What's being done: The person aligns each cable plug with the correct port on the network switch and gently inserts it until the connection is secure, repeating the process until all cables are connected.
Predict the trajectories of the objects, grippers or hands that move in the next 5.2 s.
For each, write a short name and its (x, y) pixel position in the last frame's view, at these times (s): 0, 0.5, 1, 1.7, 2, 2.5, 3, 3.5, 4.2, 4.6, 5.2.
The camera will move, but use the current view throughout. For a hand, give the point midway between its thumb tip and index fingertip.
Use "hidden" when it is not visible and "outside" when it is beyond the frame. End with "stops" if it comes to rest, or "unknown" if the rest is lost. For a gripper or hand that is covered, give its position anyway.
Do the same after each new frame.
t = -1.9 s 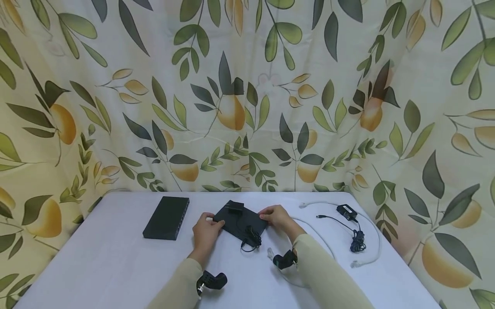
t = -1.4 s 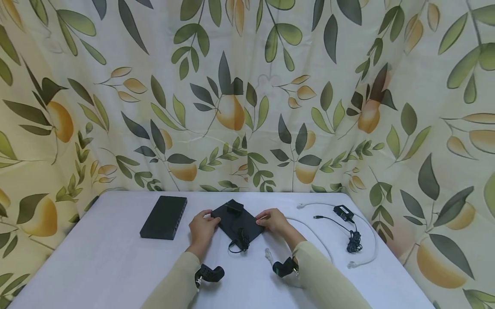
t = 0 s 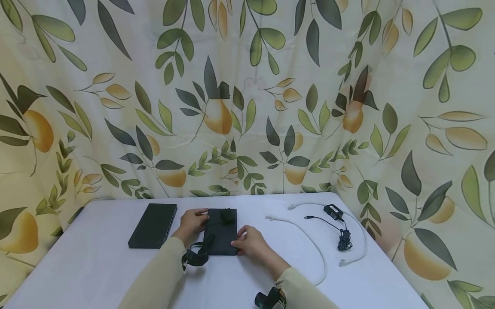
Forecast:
left hand: (217, 213) (216, 215) (218, 221) (222, 230) (221, 231) (226, 228) (225, 228) (217, 219) (212, 239) (214, 241) (208, 234)
right hand: (244, 240) (244, 227) (243, 226) (243, 227) (243, 227) (247, 232) (254, 214) (252, 215) (253, 215) (253, 215) (254, 219)

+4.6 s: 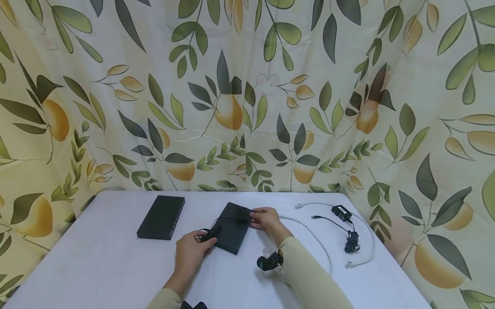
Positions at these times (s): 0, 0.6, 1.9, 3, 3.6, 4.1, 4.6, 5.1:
black network switch: (231, 228) (230, 226) (230, 226) (232, 222) (235, 215) stops
left hand: (221, 236) (215, 229) (207, 219) (219, 218) (224, 213) stops
right hand: (260, 212) (261, 216) (261, 230) (263, 230) (267, 221) (275, 235) (276, 256) (274, 256)

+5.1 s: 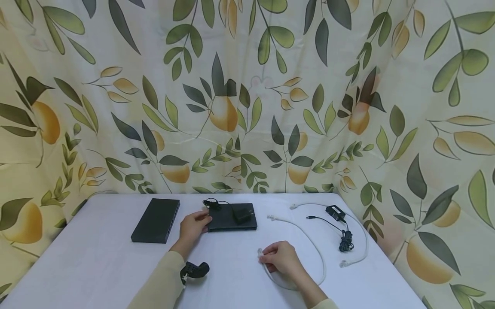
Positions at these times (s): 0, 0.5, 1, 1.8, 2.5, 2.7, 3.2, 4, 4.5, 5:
white ethernet cable: (324, 269) (316, 273) (310, 278) (299, 275) (292, 272) (291, 272) (289, 271) stops
right hand: (270, 256) (261, 254) (254, 250) (240, 245) (232, 239) stops

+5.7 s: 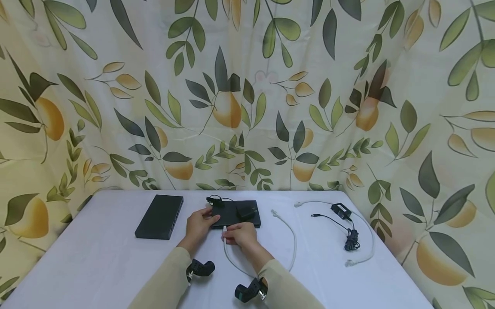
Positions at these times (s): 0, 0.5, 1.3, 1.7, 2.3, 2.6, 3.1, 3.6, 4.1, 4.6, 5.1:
white ethernet cable: (291, 271) (292, 270) (270, 281) stops
black network switch: (159, 216) (159, 216) (159, 216) (159, 216) (159, 216) (159, 216) (159, 216) (160, 217) (159, 222) (158, 233) (160, 247)
left hand: (224, 212) (224, 211) (224, 211) (224, 211) (223, 211) (222, 211) (169, 199) (158, 211) (157, 216) (156, 227) (157, 241)
right hand: (233, 231) (233, 231) (245, 229) (269, 214) stops

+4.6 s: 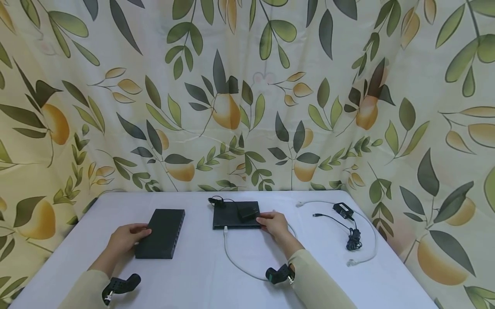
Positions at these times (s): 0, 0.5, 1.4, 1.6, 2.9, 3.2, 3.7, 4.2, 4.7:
black network switch: (237, 215) (237, 215) (236, 215) (236, 215) (236, 215) (236, 215) (235, 215) (234, 216) (223, 214)
black power adapter with bundled cord: (244, 211) (244, 211) (244, 211) (244, 211) (244, 211) (244, 211) (244, 211) (242, 211) (231, 210)
white ethernet cable: (268, 280) (268, 280) (268, 280) (268, 280) (268, 280) (268, 280) (268, 280) (265, 280) (251, 277)
black network switch: (161, 233) (162, 248) (167, 280) stops
left hand: (158, 227) (159, 242) (164, 274) (165, 278) (225, 213) (225, 213) (224, 213) (224, 212) (212, 211)
right hand: (267, 216) (267, 217) (267, 217) (267, 216) (267, 217) (267, 217) (266, 217) (265, 216) (253, 216)

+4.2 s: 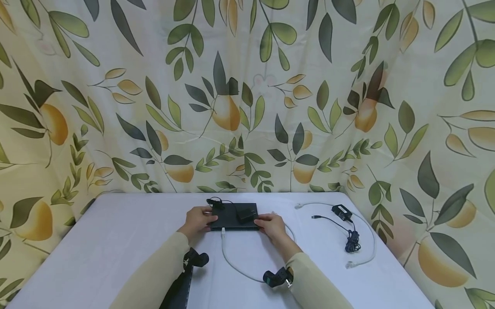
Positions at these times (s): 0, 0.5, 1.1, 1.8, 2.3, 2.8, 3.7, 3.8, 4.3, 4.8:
black network switch: (234, 217) (222, 215) (205, 213) (188, 212) (172, 214) (163, 216) stops
black power adapter with bundled cord: (241, 213) (230, 211) (212, 209) (195, 207) (179, 210) (170, 213) stops
white ethernet cable: (265, 282) (252, 279) (233, 276) (227, 252) (208, 248) (198, 245) stops
black network switch: (179, 289) (179, 289) (179, 289) (179, 289) (179, 289) (179, 289) (179, 289) (179, 289) (179, 289) (158, 282)
left hand: (223, 214) (211, 212) (195, 211) (176, 210) (160, 212) (150, 215) stops
right hand: (265, 218) (252, 217) (235, 215) (218, 214) (203, 216) (194, 218) (201, 232) (201, 239) (198, 268) (195, 275)

